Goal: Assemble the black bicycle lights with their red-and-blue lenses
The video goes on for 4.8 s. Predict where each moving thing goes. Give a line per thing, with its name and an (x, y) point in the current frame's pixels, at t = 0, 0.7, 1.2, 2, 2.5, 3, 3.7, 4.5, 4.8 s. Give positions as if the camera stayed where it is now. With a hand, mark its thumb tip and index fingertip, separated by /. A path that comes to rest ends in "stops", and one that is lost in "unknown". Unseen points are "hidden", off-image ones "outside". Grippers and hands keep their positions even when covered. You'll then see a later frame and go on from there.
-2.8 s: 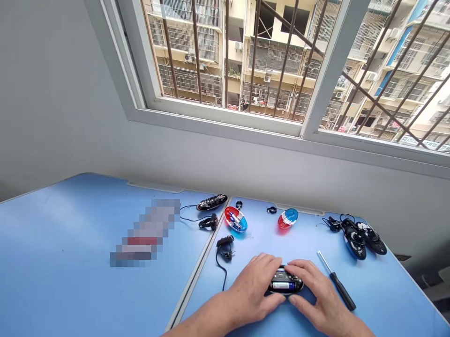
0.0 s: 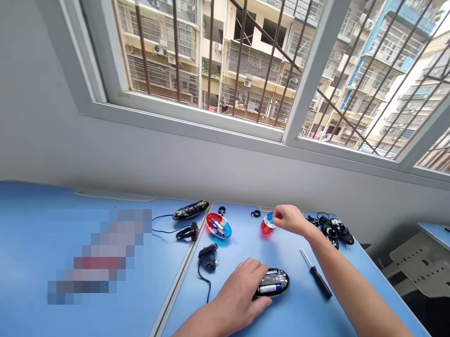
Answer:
black bicycle light base with cable: (269, 283) hidden hidden (267, 282) (268, 284) (267, 282) (268, 284) (269, 294) (270, 294)
red-and-blue lens with white band: (269, 223) (270, 221) (270, 221) (270, 221) (270, 224) (277, 234) (273, 261) (271, 281) (272, 281)
black-handled screwdriver: (316, 275) (320, 272) (323, 270) (319, 258) stops
right hand: (273, 225)/(273, 220) (287, 254)/(283, 256) (305, 260)/(309, 257) (285, 227)/(282, 217) (272, 220)/(273, 216) (284, 223)/(278, 226) (287, 273)/(279, 254) (288, 292)/(279, 271) (287, 290)/(277, 272)

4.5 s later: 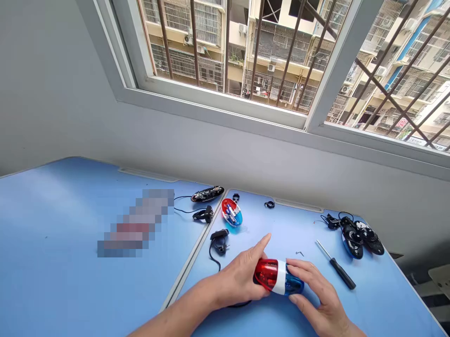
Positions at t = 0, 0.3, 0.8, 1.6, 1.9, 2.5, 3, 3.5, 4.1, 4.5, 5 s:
black bicycle light base with cable: (276, 289) (277, 289) (278, 288) (279, 287) (280, 289) (278, 291) (276, 287) (274, 280) (279, 257) (284, 267) (275, 274)
left hand: (264, 295)/(274, 235) (264, 294)/(277, 250) (263, 293)/(275, 273) (263, 296)/(277, 263) (264, 292)/(277, 274) (264, 298)/(275, 273) (263, 292)/(275, 278) (262, 282)/(276, 270) (265, 277)/(271, 267) (263, 267)/(283, 265) (262, 286)/(279, 252)
right hand: (296, 293)/(288, 270) (296, 290)/(286, 270) (296, 291)/(285, 269) (296, 290)/(290, 268) (297, 293)/(289, 269) (297, 295)/(289, 269) (291, 298)/(286, 267) (293, 279)/(286, 268) (293, 287)/(289, 266) (298, 276)/(288, 264) (284, 292)/(284, 262)

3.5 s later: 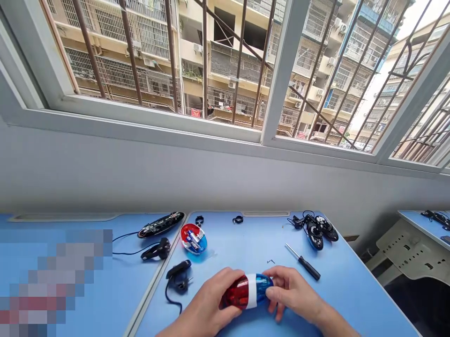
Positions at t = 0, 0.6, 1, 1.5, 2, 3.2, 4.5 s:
black bicycle light base with cable: (246, 301) (249, 275) (254, 284) (247, 295) (248, 298) (246, 299) (244, 297)
red-and-blue lens with white band: (250, 291) (249, 289) (255, 300) hidden hidden hidden hidden
small screw: (273, 262) (273, 262) (273, 262) (273, 262) (273, 262) (274, 260) (263, 286)
left hand: (233, 310)/(248, 290) (235, 302)/(241, 289) (232, 292)/(252, 282) (235, 314)/(249, 269) (234, 322)/(252, 289) (236, 319)/(250, 293) (233, 318)/(247, 294)
right hand: (263, 293)/(259, 283) (263, 301)/(260, 280) (267, 288)/(259, 279) (258, 311)/(257, 278) (257, 313)/(256, 285) (279, 260)/(274, 263) (269, 284)/(260, 290)

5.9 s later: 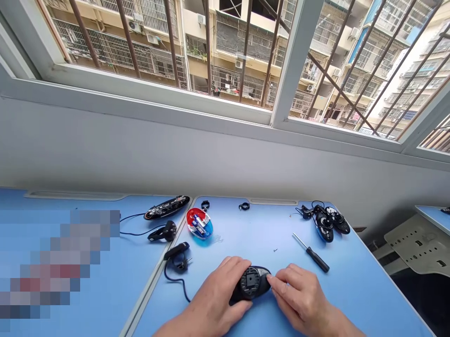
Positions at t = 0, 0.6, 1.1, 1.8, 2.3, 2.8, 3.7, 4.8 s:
black bicycle light base with cable: (250, 283) (250, 282) (250, 282) (249, 283) (250, 282) (250, 282) (250, 283) (260, 280)
left hand: (239, 301)/(253, 280) (238, 302)/(254, 280) (239, 302)/(254, 278) (239, 301)/(254, 279) (238, 300)/(253, 280) (238, 300)/(254, 279) (238, 300)/(256, 272) (243, 317)/(260, 287)
right hand: (278, 288)/(265, 281) (282, 277)/(270, 276) (277, 278)/(268, 279) (279, 277)/(268, 282) (279, 276)/(269, 281) (280, 278)/(267, 281) (287, 260)/(277, 254) (250, 328)/(260, 254)

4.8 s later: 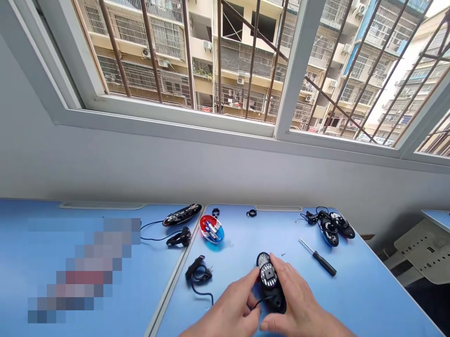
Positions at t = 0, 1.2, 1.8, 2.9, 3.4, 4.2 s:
small screw: (283, 255) (283, 255) (285, 255) (281, 281) stops
left hand: (256, 316)/(270, 288) (249, 307)/(268, 278) (253, 305)/(266, 283) (251, 302)/(268, 277) (251, 304)/(267, 281) (252, 304)/(266, 282)
right hand: (262, 329)/(269, 257) (290, 273)/(282, 253) (289, 255)/(286, 263) (290, 281)/(280, 284) (296, 282)/(283, 281) (295, 293)/(278, 281)

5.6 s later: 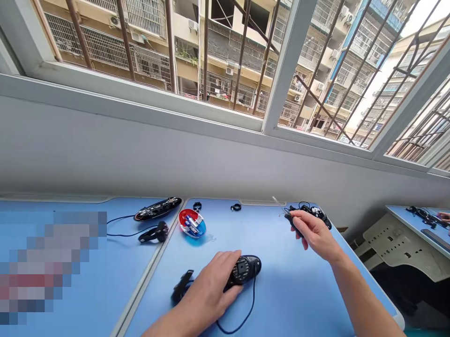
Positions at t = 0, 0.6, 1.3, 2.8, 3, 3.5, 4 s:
black-handled screwdriver: (290, 216) (287, 229) (271, 243) (265, 245) stops
right hand: (292, 218)/(286, 219) (301, 224)/(302, 211) (282, 251)/(281, 235) (278, 252)/(275, 238) (277, 252)/(274, 238) (277, 253)/(273, 239) (275, 254)/(270, 241)

